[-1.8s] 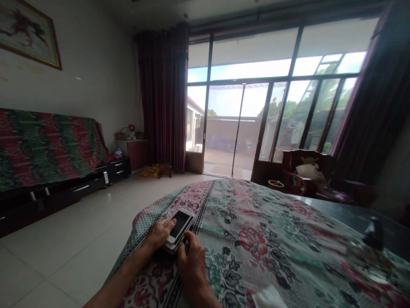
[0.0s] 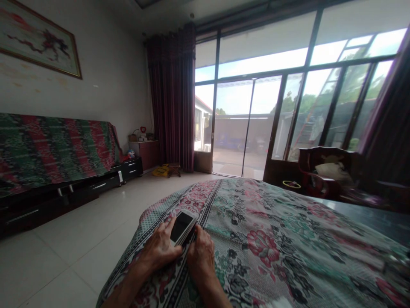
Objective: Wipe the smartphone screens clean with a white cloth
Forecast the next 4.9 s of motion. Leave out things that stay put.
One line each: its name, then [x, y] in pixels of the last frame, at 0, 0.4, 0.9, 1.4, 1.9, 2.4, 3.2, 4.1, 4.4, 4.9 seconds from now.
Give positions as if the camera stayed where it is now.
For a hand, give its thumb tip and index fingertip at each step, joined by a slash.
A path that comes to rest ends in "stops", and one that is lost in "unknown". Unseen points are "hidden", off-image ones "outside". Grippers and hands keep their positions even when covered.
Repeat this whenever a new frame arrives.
small white smartphone: [180, 227] [180, 229] [186, 225] [195, 213] [194, 214] [191, 215] [192, 213] [193, 211] [190, 215] [188, 216]
stack of large smartphones: [184, 234] [184, 236] [188, 235] [198, 219] [197, 220] [194, 221] [195, 220] [197, 217] [194, 221] [190, 224]
left hand: [176, 244]/[174, 216] [172, 247]/[174, 217] [181, 246]/[180, 214] [196, 227]/[190, 206] [191, 228]/[189, 207] [188, 230]/[185, 209] [192, 225]/[185, 207] [192, 224]/[188, 207] [188, 228]/[184, 209] [184, 230]/[182, 209]
right hand: [198, 243]/[194, 226] [198, 243]/[192, 227] [197, 244]/[196, 224] [198, 240]/[199, 221] [199, 235]/[202, 218] [199, 234]/[202, 217] [201, 233]/[199, 218] [201, 233]/[199, 218] [200, 235]/[197, 219] [199, 235]/[195, 221]

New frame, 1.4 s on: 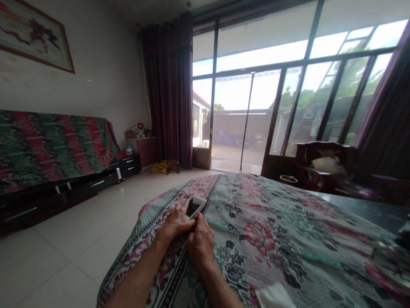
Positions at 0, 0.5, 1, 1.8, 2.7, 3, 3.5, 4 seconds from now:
small white smartphone: [193, 208] [193, 209] [189, 210] [190, 208] [191, 206] [188, 209] [186, 211] [187, 213]
stack of large smartphones: [196, 214] [195, 215] [193, 216] [194, 214] [195, 211] [192, 215] [188, 218] [188, 219]
left hand: [195, 221]/[188, 201] [190, 222]/[188, 202] [186, 224]/[183, 204] [190, 219]/[183, 203] [191, 219]/[186, 202] [186, 222]/[183, 204] [183, 224]/[180, 204] [187, 228]/[180, 205]

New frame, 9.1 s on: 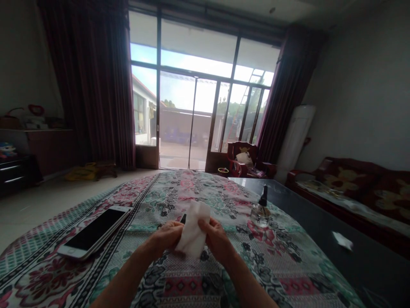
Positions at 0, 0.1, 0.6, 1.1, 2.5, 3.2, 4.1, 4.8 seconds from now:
white cloth: [193, 229] [193, 231] [192, 237] [202, 225] hidden [186, 207] [191, 213] [188, 211]
clear spray bottle with black nozzle: [261, 210] [261, 210] [261, 210] [261, 210] [230, 235] [222, 249] [236, 243] [241, 248]
left hand: [189, 234]/[188, 241] [187, 235]/[191, 234] [193, 217]/[200, 215] [196, 213]/[201, 210] unknown
right hand: [200, 220]/[195, 218] [199, 222]/[194, 218] [195, 226]/[194, 214] [253, 204]/[252, 199] [222, 223]/[214, 209] [211, 235]/[200, 230] [222, 220]/[215, 211] [225, 232]/[216, 227]

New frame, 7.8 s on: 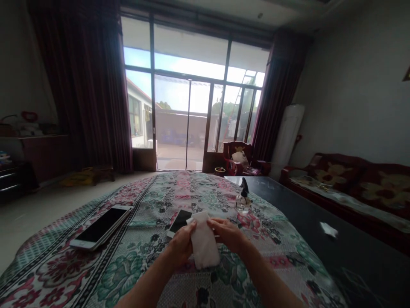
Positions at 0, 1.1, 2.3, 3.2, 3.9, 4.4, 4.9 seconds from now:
small white smartphone: [180, 222] [182, 223] [183, 237] [184, 238] [185, 233] [185, 231] [184, 228]
white cloth: [203, 240] [212, 229] [183, 221] [183, 223] [182, 217] [182, 214] [187, 230]
left hand: [199, 222]/[205, 222] [183, 235]/[176, 216] [186, 244]/[178, 229] [189, 244]/[177, 226] [190, 247]/[180, 225] [183, 246]/[184, 225] [182, 247]/[186, 228]
right hand: [209, 220]/[204, 227] [221, 217]/[217, 216] [185, 235]/[182, 228] [186, 230]/[181, 221] [184, 220]/[181, 215] [185, 218]/[181, 213] [192, 235]/[185, 229]

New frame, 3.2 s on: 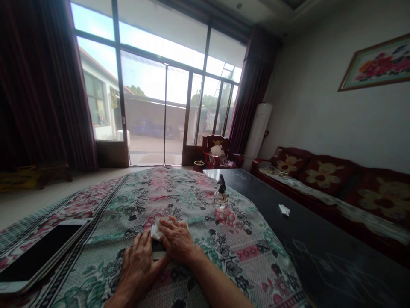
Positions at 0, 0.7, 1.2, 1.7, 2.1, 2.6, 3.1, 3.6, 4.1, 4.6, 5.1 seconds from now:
small white smartphone: [159, 246] [160, 242] [160, 240] [160, 237] [161, 238] [157, 237] [160, 235] [160, 234] stops
white cloth: [157, 230] [157, 223] [156, 219] [162, 237] [158, 221] [159, 229] [160, 226] [159, 221] [164, 222] [166, 219] [167, 232]
left hand: [165, 252]/[151, 233] [166, 255]/[155, 231] [158, 256]/[159, 232] [157, 258]/[161, 235] [159, 255]/[161, 236] [160, 253]/[161, 236] stops
right hand: [160, 239]/[155, 229] [159, 227]/[155, 221] [160, 223]/[155, 218] [168, 242]/[160, 236] [163, 222]/[159, 223] [164, 234]/[157, 234] [161, 224]/[161, 230] [161, 219]/[158, 222] [165, 224]/[163, 229] [166, 219]/[164, 223] [168, 234]/[166, 241]

